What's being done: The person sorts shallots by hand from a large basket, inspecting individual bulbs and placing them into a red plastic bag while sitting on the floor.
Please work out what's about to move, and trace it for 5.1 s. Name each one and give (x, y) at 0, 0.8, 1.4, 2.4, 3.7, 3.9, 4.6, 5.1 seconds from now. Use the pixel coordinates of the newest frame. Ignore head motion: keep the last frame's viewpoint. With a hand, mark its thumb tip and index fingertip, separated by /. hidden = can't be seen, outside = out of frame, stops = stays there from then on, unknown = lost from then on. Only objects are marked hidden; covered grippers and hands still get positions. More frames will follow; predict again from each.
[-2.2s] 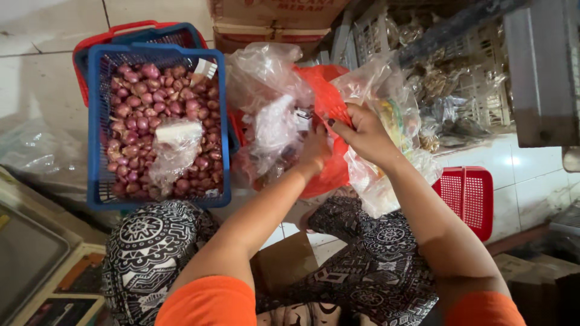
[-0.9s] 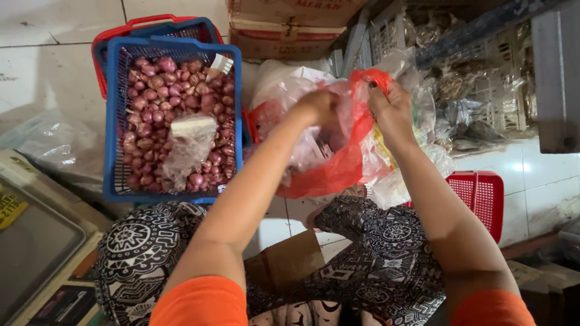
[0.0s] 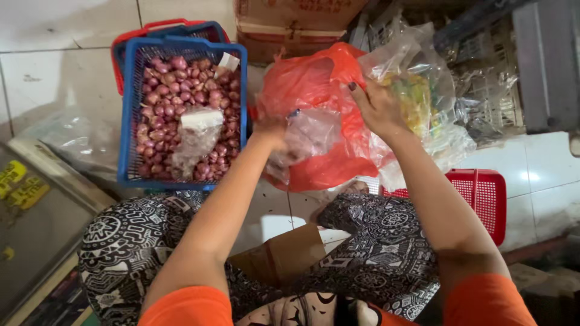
blue basket of shallots: (184, 115) (184, 115) (184, 115) (184, 115) (199, 105) (214, 113) (337, 114) (325, 128)
red plastic bag: (317, 122) (315, 138) (340, 159) (312, 180) stops
large clear plastic bag pack: (306, 138) (266, 90) (312, 153) (312, 117) hidden hidden hidden hidden
clear bag with yellow contents: (410, 100) (402, 136) (386, 127) (355, 122) (355, 122) (355, 122) hidden hidden
left hand: (290, 148)/(289, 120) (244, 66)/(253, 60) (292, 117)/(294, 114) (313, 143)/(307, 140) (167, 111)/(149, 115) (155, 105)/(145, 115) (282, 121)/(276, 121) (284, 142)/(268, 124)
right hand: (353, 87)/(356, 81) (295, 138)/(294, 111) (334, 161)/(333, 139) (325, 132)/(320, 126) (247, 134)/(256, 132) (268, 119)/(272, 118) (385, 136)/(390, 136) (365, 147)/(373, 142)

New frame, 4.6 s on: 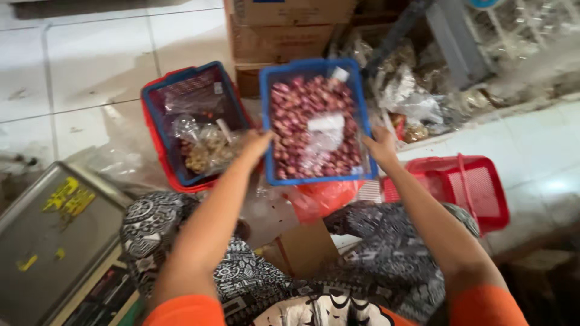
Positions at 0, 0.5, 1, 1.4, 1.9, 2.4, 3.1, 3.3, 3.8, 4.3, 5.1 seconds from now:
blue basket of shallots: (317, 122) (314, 140) stops
clear wrapper of small bags: (323, 140) (323, 140) (323, 140) (323, 140) (323, 140) (323, 140) (323, 140) (323, 140) (313, 149) (335, 148) (326, 155)
clear bag of ginger: (207, 148) (207, 148) (208, 141) (205, 139) (190, 145) (198, 138) (203, 149) (200, 148) (218, 138) stops
left hand: (273, 134)/(269, 137) (279, 157)/(264, 144) (205, 139)/(194, 133) (211, 121)/(201, 121) (213, 116)/(203, 117) (241, 148)/(230, 145) (240, 154)/(242, 157) (238, 149)/(239, 152) (282, 132)/(281, 132) (315, 149)/(303, 145) (306, 169)/(300, 155)
right hand: (363, 138)/(368, 137) (353, 154)/(360, 150) (315, 145)/(319, 134) (237, 134)/(231, 124) (230, 143)/(237, 138) (247, 145)/(244, 137) (228, 151)/(230, 135) (226, 148)/(227, 137) (307, 147)/(309, 135) (346, 158)/(352, 142) (334, 150)/(336, 143)

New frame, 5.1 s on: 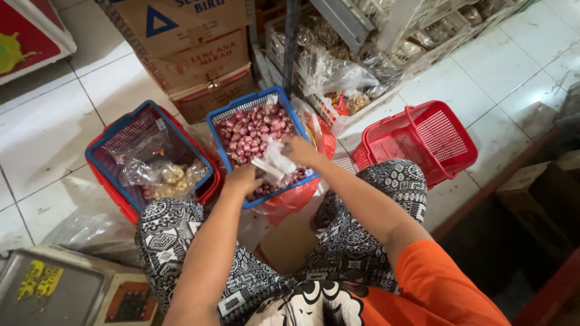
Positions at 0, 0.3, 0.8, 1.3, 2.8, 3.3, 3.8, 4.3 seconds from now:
clear wrapper of small bags: (279, 160) (295, 128) (330, 103) (334, 106) stops
small clear plastic bag: (266, 168) (268, 169) (265, 169) (280, 144) (249, 150) (275, 167) (268, 161) (266, 151)
left hand: (262, 181)/(253, 169) (266, 185)/(260, 162) (263, 189)/(261, 165) (283, 153)/(265, 127) (239, 153)/(237, 149) (265, 164)/(267, 158) (235, 161)/(231, 162) (220, 146)/(219, 153)
right hand: (283, 153)/(283, 146) (304, 126)/(305, 114) (341, 96)/(340, 93) (290, 147)/(285, 144) (343, 102)/(351, 85) (269, 170)/(261, 149) (308, 146)/(308, 142) (314, 130)/(314, 131)

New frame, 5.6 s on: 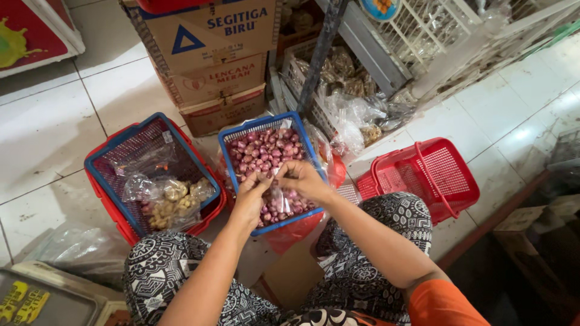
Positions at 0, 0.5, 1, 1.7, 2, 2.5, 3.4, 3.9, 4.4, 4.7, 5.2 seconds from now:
small clear plastic bag: (279, 195) (283, 193) (269, 157) (244, 167) (245, 168) (246, 169) (280, 138) (278, 147) (277, 148) (278, 145) (283, 165)
left hand: (268, 178)/(268, 181) (281, 181)/(282, 179) (270, 180)/(267, 166) (254, 181)/(252, 172) (255, 183)/(253, 171) (256, 183)/(256, 178) (275, 153)/(279, 151) (289, 166)/(285, 154) (280, 163)/(278, 155) (284, 165)/(281, 158) (272, 161)/(281, 162)
right hand: (275, 181)/(277, 178) (300, 184)/(299, 177) (296, 193)/(295, 174) (303, 192)/(299, 177) (303, 194)/(299, 177) (301, 186)/(298, 168) (304, 155)/(293, 143) (304, 155)/(298, 139) (299, 166)/(296, 143) (297, 176)/(287, 144) (287, 182)/(276, 156)

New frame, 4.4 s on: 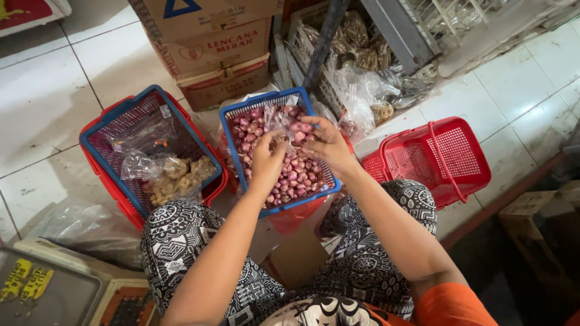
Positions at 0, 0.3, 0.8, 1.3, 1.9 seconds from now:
small clear plastic bag: (283, 125) (284, 122) (288, 143) (283, 141) (297, 157)
left hand: (286, 142)/(283, 133) (289, 143)/(287, 136) (277, 139)/(286, 140) (266, 138)/(275, 140) (289, 143)/(291, 144)
right hand: (306, 145)/(303, 120) (303, 156)/(294, 121) (293, 162)/(282, 134) (304, 135)/(296, 135) (302, 140)/(296, 138)

